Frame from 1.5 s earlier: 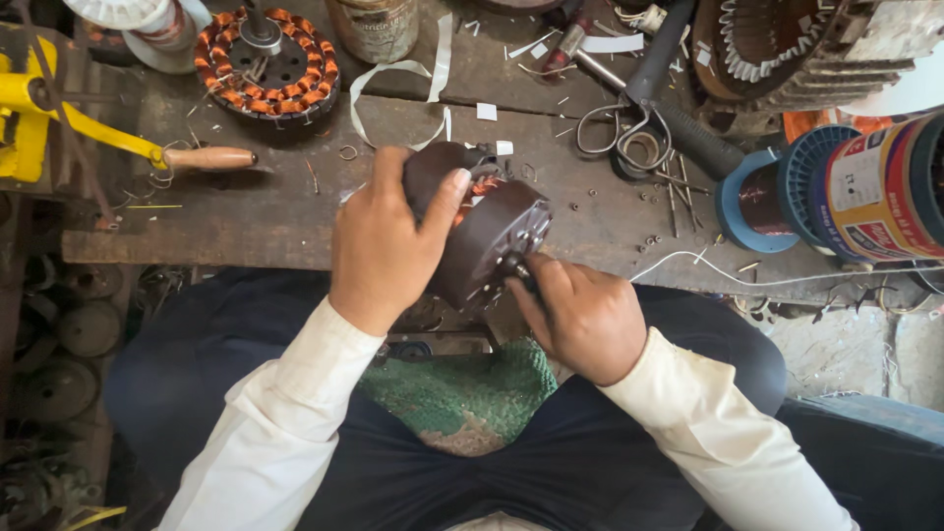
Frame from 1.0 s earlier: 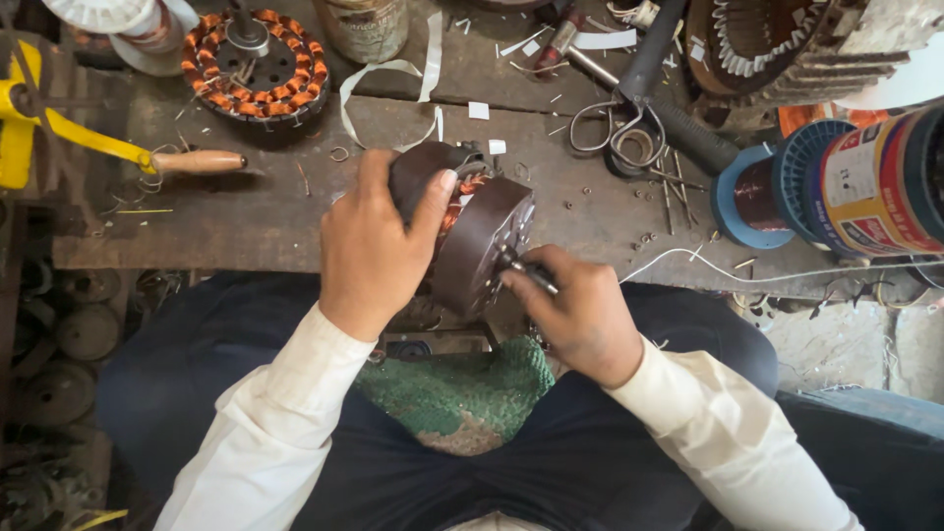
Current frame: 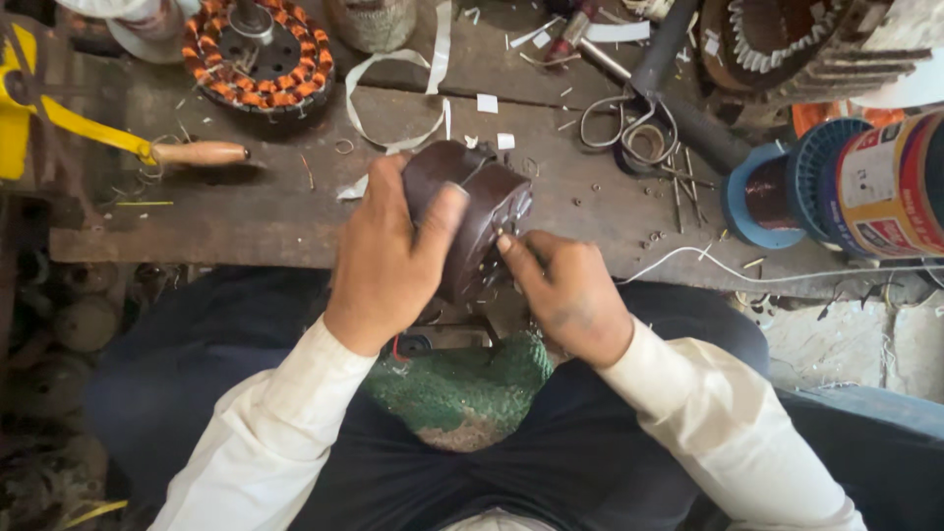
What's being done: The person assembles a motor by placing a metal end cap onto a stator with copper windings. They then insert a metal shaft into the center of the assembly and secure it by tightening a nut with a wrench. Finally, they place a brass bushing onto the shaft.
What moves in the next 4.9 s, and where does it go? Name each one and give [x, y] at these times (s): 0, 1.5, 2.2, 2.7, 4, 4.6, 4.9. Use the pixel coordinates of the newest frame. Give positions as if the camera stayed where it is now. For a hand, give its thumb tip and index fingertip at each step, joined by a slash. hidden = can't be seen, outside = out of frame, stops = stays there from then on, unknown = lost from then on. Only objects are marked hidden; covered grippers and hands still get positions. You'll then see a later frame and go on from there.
dark brown end cap with rotor and shaft: [484, 236] [496, 251] [500, 254] [503, 255] [512, 274] hidden hidden
motor housing with copper-wound stator: [440, 180] [461, 208] [465, 210] [470, 209] [481, 224] [556, 316] [561, 318]
left hand: [461, 197]/[421, 160] [500, 291]/[432, 186] [501, 294]/[431, 193] [501, 294]/[437, 194] [506, 311]/[457, 206] [523, 383]/[553, 382] [525, 396]/[560, 394]
right hand: [504, 242]/[516, 265] [546, 285]/[544, 298] [532, 314]/[540, 296] [560, 292]/[531, 336] [548, 301]/[538, 326] [528, 313]/[518, 276] [549, 320]/[546, 275]

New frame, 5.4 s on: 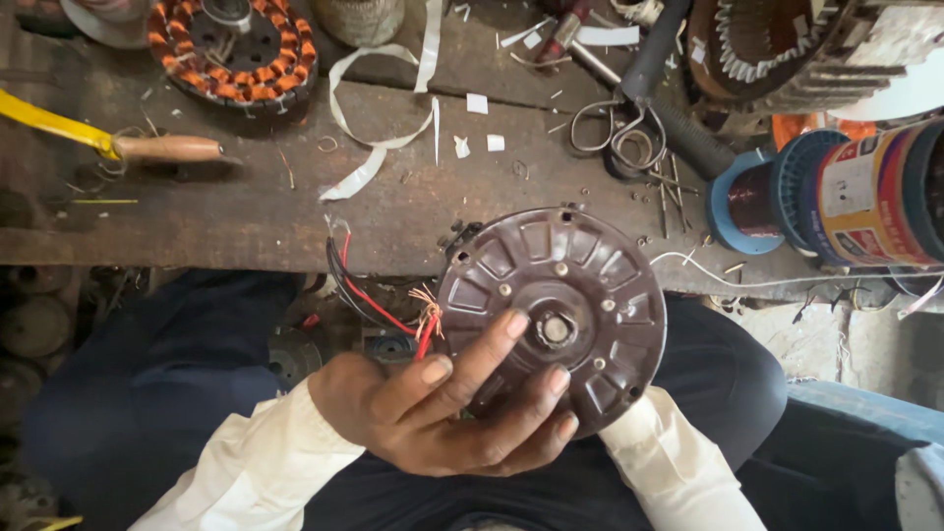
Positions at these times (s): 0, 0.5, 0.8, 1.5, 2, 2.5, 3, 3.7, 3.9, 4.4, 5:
dark brown end cap with rotor and shaft: hidden [516, 258] [484, 240] [476, 224] [476, 220] [478, 222] stops
motor housing with copper-wound stator: [552, 322] [493, 211] [463, 198] [448, 177] [448, 172] [450, 173] [448, 181] stops
left hand: [515, 393]/[550, 402] [497, 294]/[459, 190] [479, 270]/[431, 169] [470, 262]/[413, 154] [473, 259]/[408, 145] [473, 258]/[409, 145] [472, 267]/[410, 158] stops
right hand: [528, 333]/[526, 282] [505, 293]/[516, 258] [487, 285]/[508, 253] [495, 273]/[497, 262] [501, 289]/[519, 262] [541, 261]/[526, 268] [523, 265]/[511, 286] [517, 296]/[529, 276] [513, 291]/[520, 277] [518, 283]/[514, 281] [523, 250]/[501, 277]

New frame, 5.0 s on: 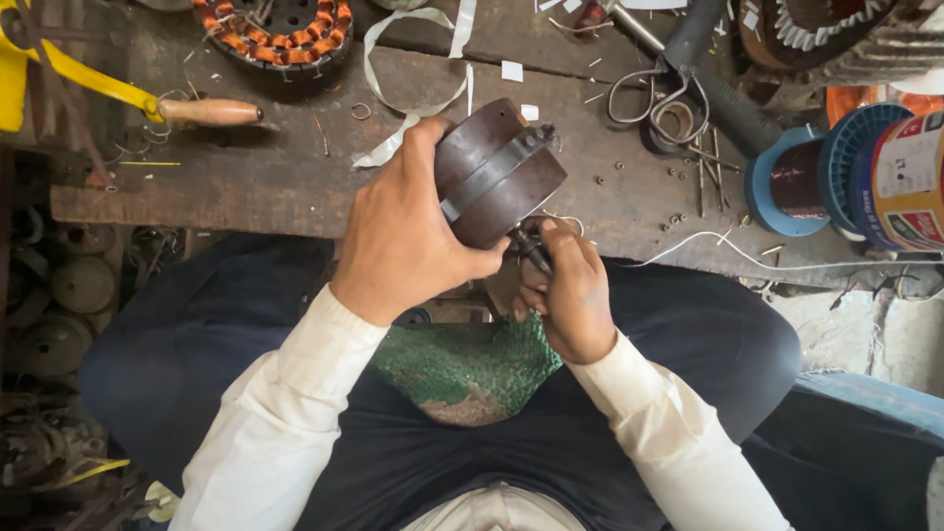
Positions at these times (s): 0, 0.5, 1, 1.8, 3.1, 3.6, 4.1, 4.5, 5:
dark brown end cap with rotor and shaft: [510, 196] [513, 199] [511, 199] [514, 203] [514, 198] [504, 185] [490, 162] [452, 152] [456, 156]
motor housing with copper-wound stator: [481, 146] [484, 150] [482, 149] [486, 151] [483, 148] [475, 139] [433, 131] [420, 145] [404, 163]
left hand: [502, 240]/[445, 119] [502, 242]/[450, 123] [504, 245]/[448, 124] [503, 251]/[448, 126] [503, 244]/[449, 122] [501, 229]/[443, 113] [470, 146]/[434, 78] [448, 225]/[397, 73] [464, 247]/[361, 84]
right hand: [552, 223]/[528, 249] [548, 221]/[529, 246] [550, 230]/[526, 256] [533, 233]/[514, 256] [546, 258]/[535, 269] [549, 265]/[549, 227] [520, 181]/[526, 164] [458, 173]/[466, 135] [490, 170]/[494, 145]

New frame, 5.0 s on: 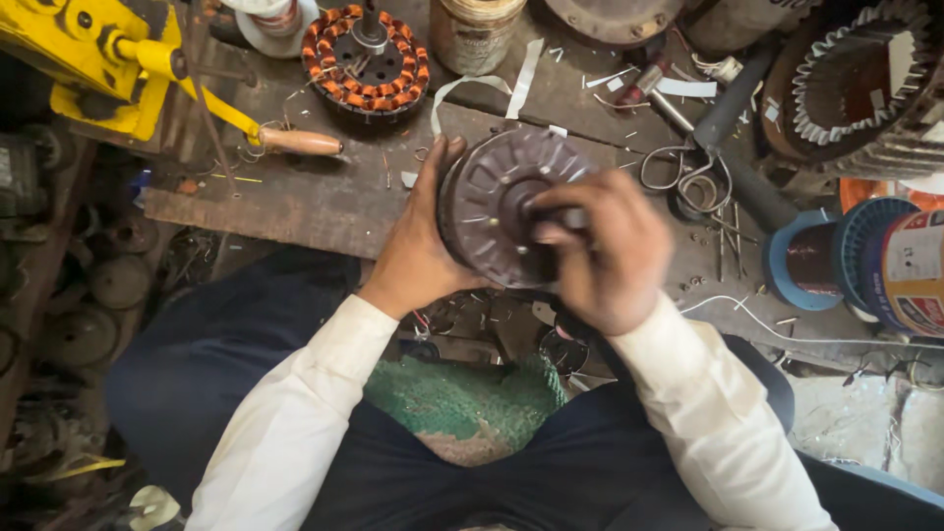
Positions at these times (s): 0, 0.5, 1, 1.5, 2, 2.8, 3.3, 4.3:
dark brown end cap with rotor and shaft: [519, 207] [617, 202] [478, 99] [432, 152] [526, 183] [528, 198] [313, 72] [304, 79]
motor housing with copper-wound stator: [460, 207] [507, 206] stops
grimy cream plastic jar: [474, 30] [474, 30] [474, 30] [474, 30] [474, 30] [474, 30] [474, 30] [660, 172]
left hand: [504, 286]/[436, 139] [613, 276]/[622, 124] [433, 54]/[492, 44] [408, 104]/[467, 50] [463, 112]/[511, 80] [487, 124]/[536, 105] [260, 63]/outside [304, 56]/outside
right hand: [545, 221]/[554, 202] [612, 210]/[654, 167] [714, 191]/[734, 176] [578, 255]/[575, 237] [681, 196]/[712, 192] [583, 245]/[619, 204] [589, 150]/[624, 86] [661, 235]/[661, 204]

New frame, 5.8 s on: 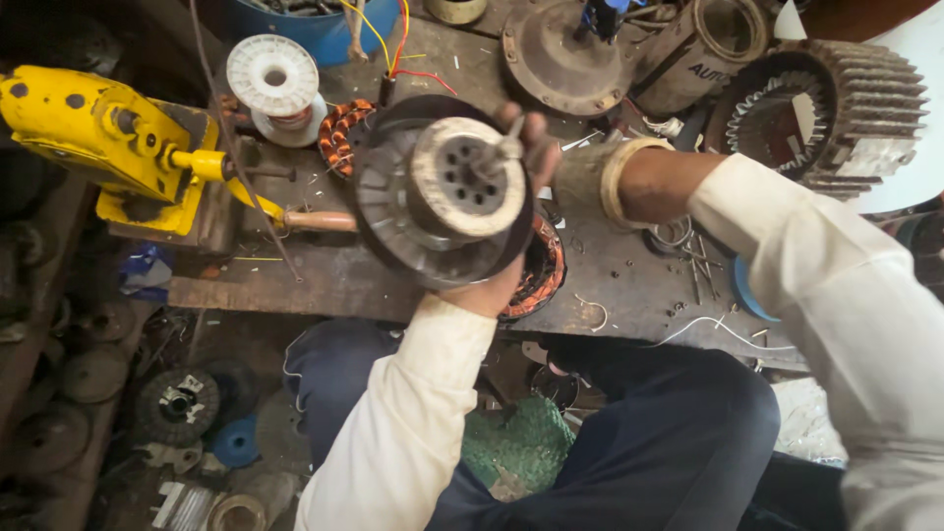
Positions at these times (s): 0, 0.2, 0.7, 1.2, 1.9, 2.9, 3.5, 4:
dark brown end cap with rotor and shaft: [445, 189] [534, 208] [578, 214] [476, 206] [452, 216] [513, 215] [521, 236] [520, 227]
grimy cream plastic jar: [612, 184] [629, 174] [647, 182] [622, 162] stops
left hand: [437, 154]/[487, 111] [604, 198]/[592, 143] [620, 213]/[613, 167] [479, 179]/[512, 143] [466, 191]/[496, 147] [495, 200]/[513, 162] [492, 216]/[510, 199] [517, 206]/[527, 184]
right hand: [624, 192]/[608, 192] [574, 189]/[573, 219] [613, 225]/[604, 218] [649, 153]/[639, 130] [638, 271]/[635, 260] [697, 217]/[704, 212] [623, 252]/[642, 221] [652, 209]/[672, 154]

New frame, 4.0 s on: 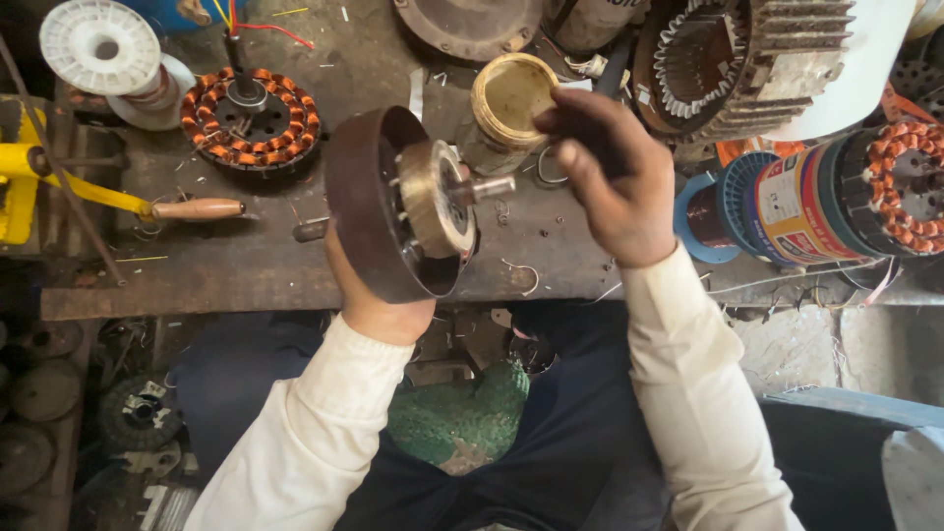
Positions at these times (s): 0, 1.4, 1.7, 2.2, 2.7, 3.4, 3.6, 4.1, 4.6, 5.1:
dark brown end cap with rotor and shaft: [398, 204] [318, 178] [324, 177] [320, 181] [337, 185] [388, 199] [401, 205] [386, 195] [377, 194] [377, 193]
grimy cream plastic jar: [510, 112] [521, 105] [498, 113] [498, 113] [498, 113] [498, 113] [498, 113] [498, 113] [530, 144] [538, 122]
left hand: [387, 181]/[402, 154] [256, 171]/[300, 125] [270, 177]/[314, 126] [252, 167]/[300, 119] [281, 174]/[321, 133] [348, 174]/[377, 157] [370, 176]/[390, 158] [341, 166]/[370, 146] [338, 168]/[366, 147] [331, 167]/[355, 143]
right hand: [540, 167]/[551, 102] [509, 127]/[547, 98] [591, 38]/[555, 67] [540, 112]/[537, 83] [542, 103]/[551, 90] [484, 202]/[512, 165] [482, 223]/[497, 174] [497, 207]/[505, 128] [515, 201]/[519, 176] [541, 184]/[545, 155]

